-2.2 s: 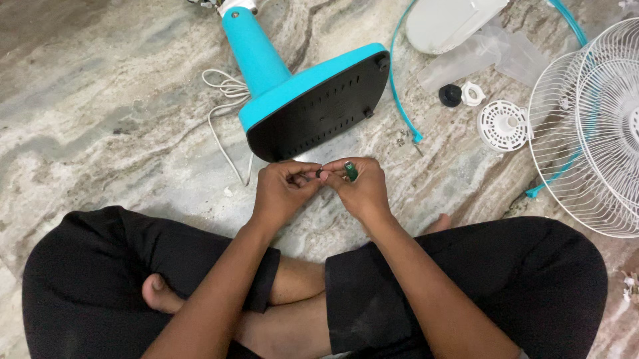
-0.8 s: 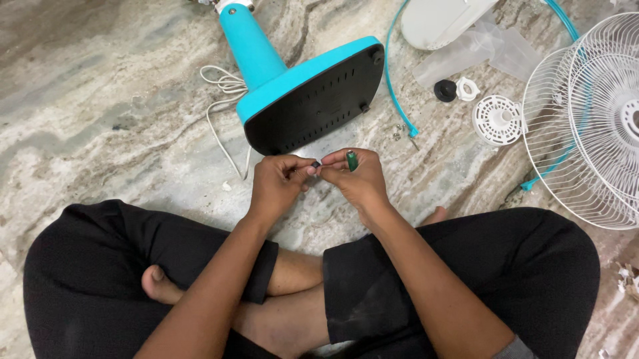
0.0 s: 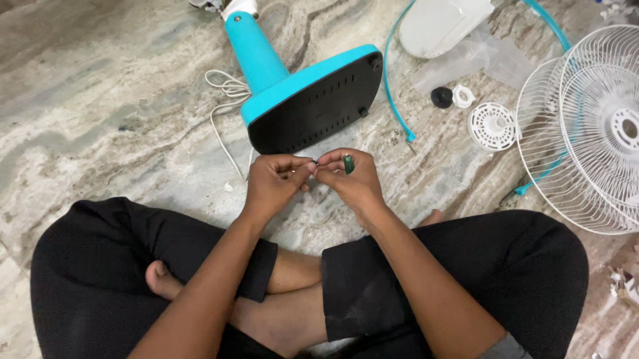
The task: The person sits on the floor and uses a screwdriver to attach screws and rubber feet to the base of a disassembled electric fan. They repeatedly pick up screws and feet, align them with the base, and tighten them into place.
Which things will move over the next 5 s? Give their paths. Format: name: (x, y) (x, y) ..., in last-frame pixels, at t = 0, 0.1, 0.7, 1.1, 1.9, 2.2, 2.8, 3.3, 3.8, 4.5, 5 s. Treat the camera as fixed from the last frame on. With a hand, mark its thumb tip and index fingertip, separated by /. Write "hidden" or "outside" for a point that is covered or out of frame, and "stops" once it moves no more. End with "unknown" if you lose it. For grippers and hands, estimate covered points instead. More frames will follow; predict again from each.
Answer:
green-handled screwdriver: (348, 164) (342, 171) (212, 144) (217, 139) (201, 151) (189, 169) (177, 200) (192, 164) (196, 157) (208, 135) (210, 110)
black rubber foot: (315, 163) (306, 167) (179, 134) (190, 136) (176, 152) (172, 157) (166, 150) (173, 143) (180, 148) (185, 141) (185, 131)
left hand: (314, 165)/(315, 162) (304, 171)/(301, 165) (173, 136)/(178, 135) (183, 140)/(184, 127) (178, 151)/(172, 146) (168, 162)/(163, 156) (166, 155)/(159, 152) (172, 148)/(170, 141) (178, 153)/(178, 143) (188, 149)/(182, 139) (182, 136)/(185, 128)
right hand: (314, 172)/(318, 167) (304, 172)/(308, 169) (176, 141)/(183, 136) (194, 140)/(199, 132) (200, 156)/(199, 150) (184, 179)/(179, 170) (195, 204)/(183, 201) (195, 168)/(187, 162) (195, 167)/(191, 159) (192, 140)/(206, 137) (190, 112)/(200, 120)

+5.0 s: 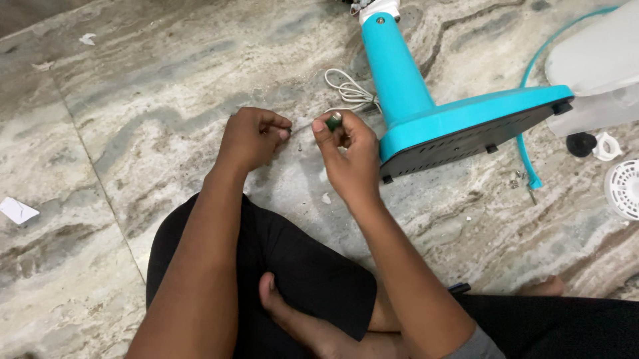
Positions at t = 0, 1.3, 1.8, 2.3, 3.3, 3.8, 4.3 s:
green-handled screwdriver: (332, 122) (303, 138) (300, 140) (298, 140) (318, 130) (304, 123) (318, 110)
black rubber foot: (288, 131) (276, 124) (277, 127) (282, 127) (281, 124) (290, 140) (281, 131)
left hand: (285, 136)/(287, 127) (274, 122)/(279, 122) (274, 129)/(277, 125) (279, 128)/(282, 120) (282, 132)/(281, 115) (292, 150)/(293, 137) (283, 141)/(282, 126)
right hand: (313, 122)/(317, 129) (303, 137)/(300, 139) (301, 142)/(298, 141) (297, 140)/(299, 144) (311, 133)/(311, 120) (298, 143)/(298, 138) (312, 129)/(312, 129)

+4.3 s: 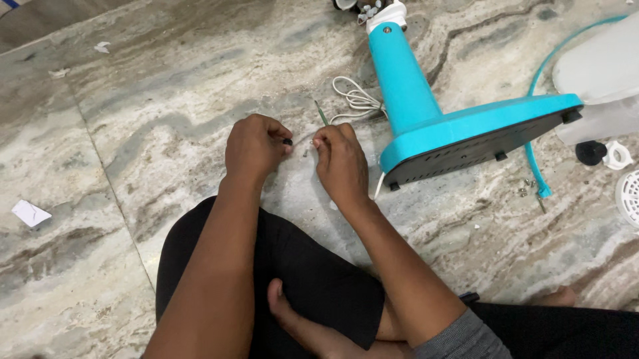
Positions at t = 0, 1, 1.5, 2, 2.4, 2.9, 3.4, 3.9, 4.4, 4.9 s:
green-handled screwdriver: (324, 121) (304, 124) (303, 134) (308, 154) (352, 197) (458, 207) (402, 212) stops
left hand: (289, 151)/(288, 136) (279, 146)/(277, 139) (281, 150)/(277, 138) (283, 145)/(274, 130) (306, 131)/(302, 126) (393, 212)/(370, 142) (389, 195)/(378, 164) (389, 196)/(374, 143) (388, 196)/(369, 133) (387, 194)/(369, 134)
right hand: (318, 140)/(318, 140) (311, 142)/(297, 132) (311, 153)/(301, 148) (297, 164)/(298, 141) (325, 195)/(337, 161) (459, 219)/(463, 199) (411, 226)/(407, 221) (405, 227)/(405, 219) (403, 225)/(400, 221) (407, 226)/(406, 219)

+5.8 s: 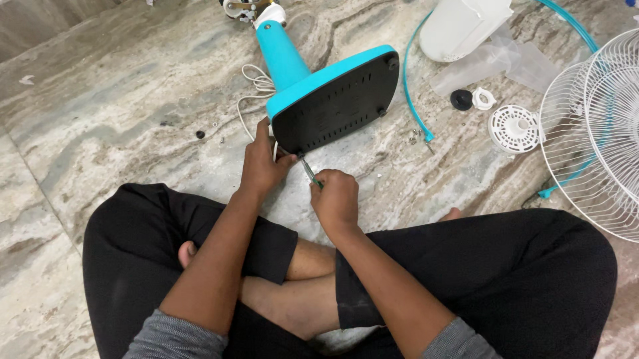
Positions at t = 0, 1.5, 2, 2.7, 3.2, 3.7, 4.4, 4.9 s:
left hand: (294, 159)/(271, 118) (293, 154)/(271, 121) (292, 153)/(279, 141) (306, 154)/(284, 135) (306, 158)/(285, 137) (310, 161)/(285, 137) stops
right hand: (314, 184)/(314, 179) (317, 181)/(314, 168) (313, 182)/(310, 169) (306, 180)/(308, 171) (315, 189)/(316, 189) (310, 187)/(316, 184) (314, 184)/(315, 194) (305, 185)/(322, 184)

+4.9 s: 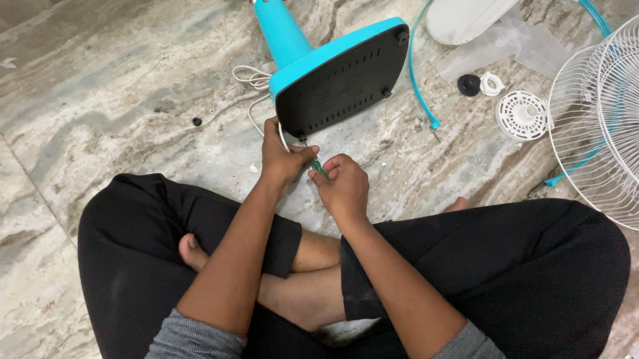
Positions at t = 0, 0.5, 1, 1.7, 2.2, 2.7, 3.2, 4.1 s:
green-handled screwdriver: (318, 168) (313, 165) (317, 166) (323, 169) (323, 164) (322, 144) (313, 142) (335, 132)
black rubber foot: (302, 137) (302, 137) (302, 137) (302, 137) (302, 137) (302, 137) (305, 134) (312, 128)
left hand: (315, 150)/(288, 121) (314, 149)/(290, 121) (313, 153)/(289, 121) (314, 153)/(290, 121) (307, 149)/(291, 124) (291, 148)/(287, 118) (292, 145)/(287, 118) (261, 139)/(266, 134)
right hand: (310, 173)/(327, 172) (318, 177)/(316, 179) (314, 172)/(326, 168) (314, 178)/(325, 165) (327, 174)/(326, 158) (305, 152)/(316, 145) (299, 145)/(307, 145) (313, 136)/(314, 121)

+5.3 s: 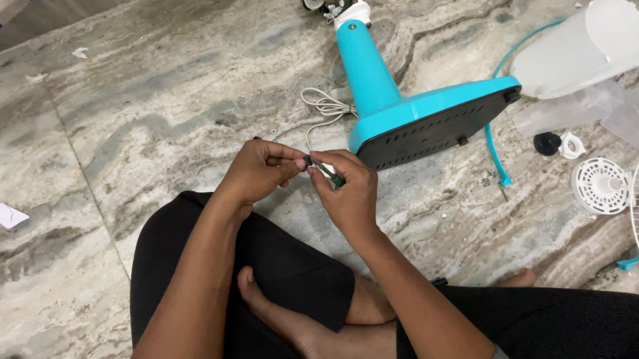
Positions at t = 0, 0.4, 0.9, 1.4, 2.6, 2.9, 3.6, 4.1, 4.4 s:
green-handled screwdriver: (332, 175) (333, 175) (331, 176) (331, 171) (322, 188) (330, 181) (329, 181) (335, 181) (337, 180)
right hand: (312, 169)/(312, 153) (312, 169)/(314, 154) (308, 171)/(312, 152) (308, 171)/(311, 156) (311, 169)/(341, 159) (313, 164)/(346, 149) (314, 167)/(348, 162) (316, 167)/(345, 167) (316, 166)/(343, 166)

